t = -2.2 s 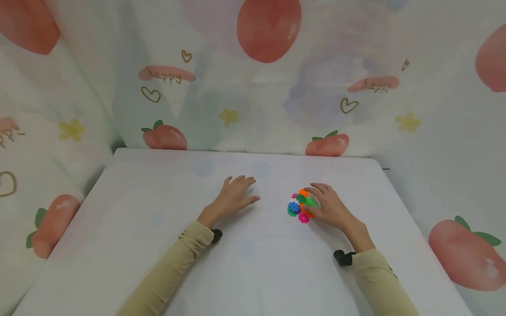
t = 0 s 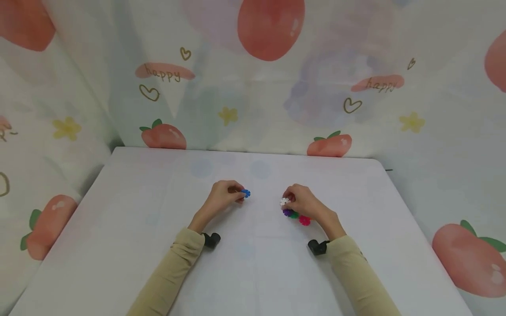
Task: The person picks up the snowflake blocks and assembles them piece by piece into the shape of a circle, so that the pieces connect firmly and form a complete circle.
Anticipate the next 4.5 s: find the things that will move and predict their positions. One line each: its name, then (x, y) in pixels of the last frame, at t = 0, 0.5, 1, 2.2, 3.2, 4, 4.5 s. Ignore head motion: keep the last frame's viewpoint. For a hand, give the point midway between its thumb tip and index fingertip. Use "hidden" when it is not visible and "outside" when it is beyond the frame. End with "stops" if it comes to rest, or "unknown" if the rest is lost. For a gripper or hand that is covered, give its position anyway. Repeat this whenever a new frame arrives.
blue snowflake block: (246, 193) (242, 194) (243, 196) (241, 206) (241, 200) (238, 205) (240, 207)
white snowflake block: (285, 203) (266, 197) (251, 195) (249, 203) (245, 194) (241, 199) (242, 201)
orange snowflake block: (304, 194) (304, 194) (304, 194) (304, 194) (304, 194) (305, 194) (289, 190)
right hand: (291, 203) (274, 198) (260, 192) (257, 197) (308, 188) (315, 193) (299, 189)

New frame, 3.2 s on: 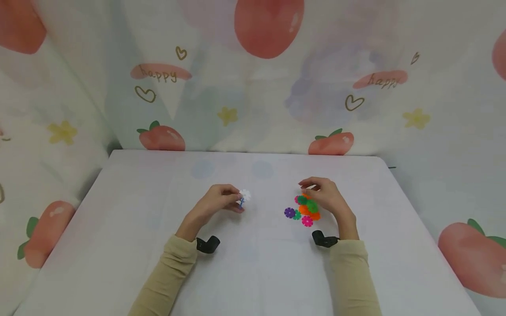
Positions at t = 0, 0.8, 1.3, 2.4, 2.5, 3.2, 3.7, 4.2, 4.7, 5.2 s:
blue snowflake block: (241, 202) (238, 208) (241, 210) (242, 211) (242, 213) (246, 221) stops
white snowflake block: (245, 196) (241, 201) (243, 203) (244, 205) (245, 206) (246, 213) (245, 213) (244, 213) (242, 214) (243, 217)
orange snowflake block: (307, 194) (306, 194) (290, 190) (252, 201) (252, 201) (247, 203) stops
purple snowflake block: (289, 212) (289, 212) (289, 212) (289, 212) (289, 212) (289, 212) (289, 212) (288, 213) (281, 211) (264, 201)
left hand: (251, 197) (248, 202) (251, 204) (254, 206) stops
right hand: (310, 188) (317, 193) (301, 189) (265, 199) (264, 200) (257, 202) (273, 201) (298, 211) (291, 210) (274, 200)

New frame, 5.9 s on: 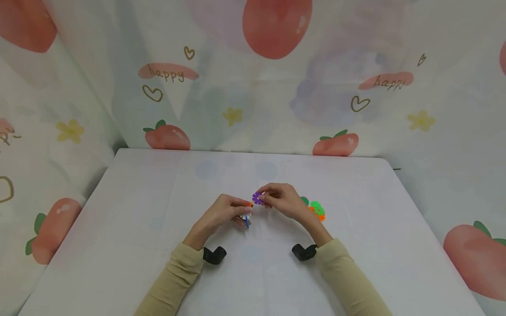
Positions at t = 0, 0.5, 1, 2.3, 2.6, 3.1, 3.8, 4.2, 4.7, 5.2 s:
blue snowflake block: (247, 224) (247, 225) (252, 227) (251, 228) (250, 228) (250, 229) (252, 230) (253, 231) (253, 233) (255, 237)
white snowflake block: (246, 217) (245, 218) (248, 218) (245, 221) (244, 221) (244, 222) (246, 223) (247, 223) (247, 225) (249, 230)
orange snowflake block: (251, 205) (251, 208) (251, 210) (248, 211) (247, 211) (247, 212) (249, 213) (249, 214) (249, 216) (250, 221)
purple snowflake block: (258, 198) (255, 201) (255, 202) (249, 203) (249, 203) (249, 202) (250, 204) (252, 205) (253, 207) (252, 212)
green snowflake block: (304, 201) (304, 201) (304, 201) (304, 202) (303, 202) (302, 201) (285, 202) (269, 202) (260, 204) (256, 208)
right hand: (267, 196) (265, 197) (265, 197) (312, 200) (315, 200) (312, 200) (296, 202) (281, 201) (270, 202) (267, 204)

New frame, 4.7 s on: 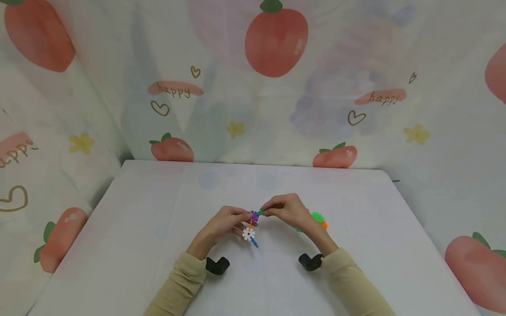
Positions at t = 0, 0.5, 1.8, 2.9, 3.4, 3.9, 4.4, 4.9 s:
blue snowflake block: (254, 241) (256, 245) (247, 242) (244, 243) (243, 245) stops
white snowflake block: (248, 233) (250, 238) (240, 235) (237, 236) (237, 237) stops
orange snowflake block: (251, 225) (251, 229) (241, 226) (238, 227) (238, 228) stops
purple snowflake block: (254, 216) (253, 221) (242, 219) (240, 220) (241, 221) stops
green snowflake block: (261, 212) (257, 216) (246, 211) (245, 211) (245, 212) stops
orange snowflake block: (309, 222) (309, 222) (309, 222) (309, 222) (311, 221) (304, 216) (288, 213) (270, 209)
right hand: (271, 211) (268, 212) (292, 214) (321, 222) (321, 222) (316, 214) (297, 212) (278, 208)

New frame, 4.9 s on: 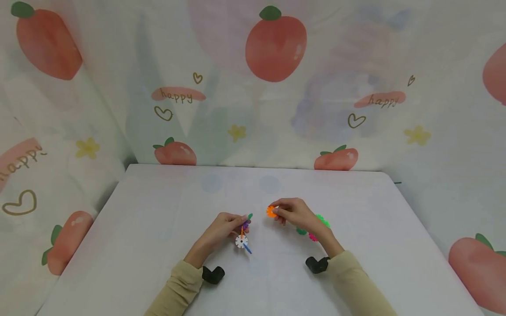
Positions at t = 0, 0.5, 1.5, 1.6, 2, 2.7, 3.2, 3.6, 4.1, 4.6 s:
blue snowflake block: (248, 249) (247, 251) (248, 258) (250, 256) (266, 259) (264, 256) stops
white snowflake block: (241, 241) (242, 244) (243, 250) (244, 248) (258, 255) (255, 254) stops
orange snowflake block: (243, 233) (243, 234) (244, 240) (245, 239) (256, 245) (252, 245) stops
purple snowflake block: (245, 226) (246, 228) (248, 235) (248, 233) (252, 235) (248, 235) stops
green snowflake block: (250, 217) (251, 220) (253, 226) (254, 225) (256, 227) (249, 226) stops
orange snowflake block: (272, 212) (259, 214) (259, 220) (259, 219) (260, 220) (251, 219) stops
green snowflake block: (301, 230) (301, 230) (301, 230) (301, 230) (301, 230) (301, 230) (301, 228) (294, 226) (275, 218) (259, 215)
right hand: (280, 210) (268, 211) (265, 216) (266, 216) (266, 215) (295, 213) (310, 227) (303, 225) (284, 218) (269, 214)

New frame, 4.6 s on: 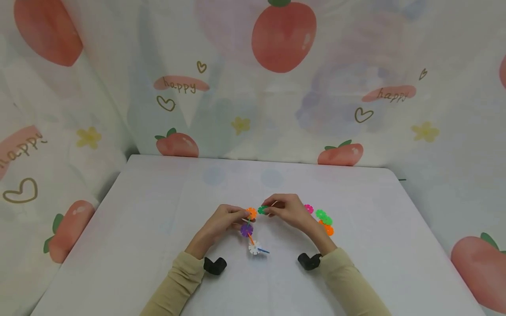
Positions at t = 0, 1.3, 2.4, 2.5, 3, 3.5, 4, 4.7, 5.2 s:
blue snowflake block: (263, 251) (270, 251) (268, 247) (268, 247) (267, 248) (268, 249) (268, 249) (266, 254) (274, 249)
white snowflake block: (254, 248) (260, 252) (258, 250) (258, 250) (259, 250) (258, 251) (258, 252) (256, 255) (265, 253)
orange snowflake block: (251, 240) (255, 245) (253, 243) (253, 243) (252, 243) (252, 244) (253, 244) (251, 248) (259, 247)
purple snowflake block: (247, 230) (248, 237) (245, 237) (245, 237) (245, 237) (246, 238) (246, 237) (245, 239) (251, 240)
green snowflake block: (249, 221) (248, 229) (246, 228) (246, 228) (246, 228) (246, 229) (246, 228) (246, 232) (249, 232)
orange snowflake block: (251, 213) (249, 223) (247, 221) (247, 221) (246, 222) (247, 222) (247, 221) (247, 225) (248, 225)
green snowflake block: (262, 210) (254, 211) (250, 210) (250, 210) (250, 211) (251, 211) (251, 211) (252, 216) (253, 215)
orange snowflake block: (306, 214) (306, 214) (306, 214) (306, 214) (303, 216) (292, 215) (272, 209) (257, 210) (254, 207)
right hand: (272, 209) (262, 208) (308, 208) (310, 209) (312, 216) (300, 213) (280, 208) (265, 207) (262, 204)

